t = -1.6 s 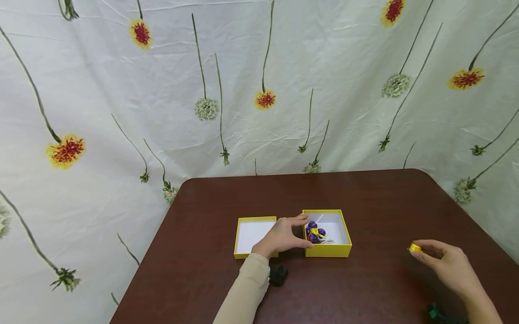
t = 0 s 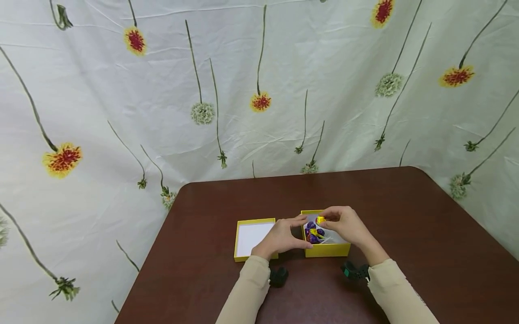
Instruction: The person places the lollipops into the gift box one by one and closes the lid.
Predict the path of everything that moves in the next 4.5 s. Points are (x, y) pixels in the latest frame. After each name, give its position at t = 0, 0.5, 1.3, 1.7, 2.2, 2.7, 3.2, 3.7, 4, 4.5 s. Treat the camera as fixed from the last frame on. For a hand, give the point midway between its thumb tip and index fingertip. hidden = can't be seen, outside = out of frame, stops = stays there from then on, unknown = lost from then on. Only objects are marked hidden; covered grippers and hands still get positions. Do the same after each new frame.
yellow wrapped lollipop candy: (320, 221) (314, 222) (309, 225) (309, 225) (309, 225) (309, 225) (309, 225) (309, 225) (309, 225) hidden
yellow gift box lid: (255, 239) (255, 239) (255, 239) (255, 239) (257, 239) (257, 238) (257, 224) (279, 186) (308, 197) (327, 222)
left hand: (300, 230) (300, 229) (301, 230) (280, 218) (232, 235) (234, 242) (239, 219) (249, 173) (277, 195) (301, 229)
right hand: (309, 220) (302, 223) (297, 221) (283, 216) (261, 237) (261, 244) (262, 221) (290, 185) (316, 193) (333, 226)

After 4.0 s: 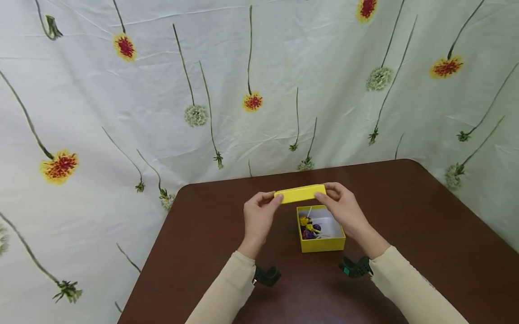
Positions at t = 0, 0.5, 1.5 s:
yellow gift box lid: (300, 193) (320, 217) (321, 225)
left hand: (270, 193) (295, 225) (297, 239)
right hand: (308, 189) (327, 222) (327, 232)

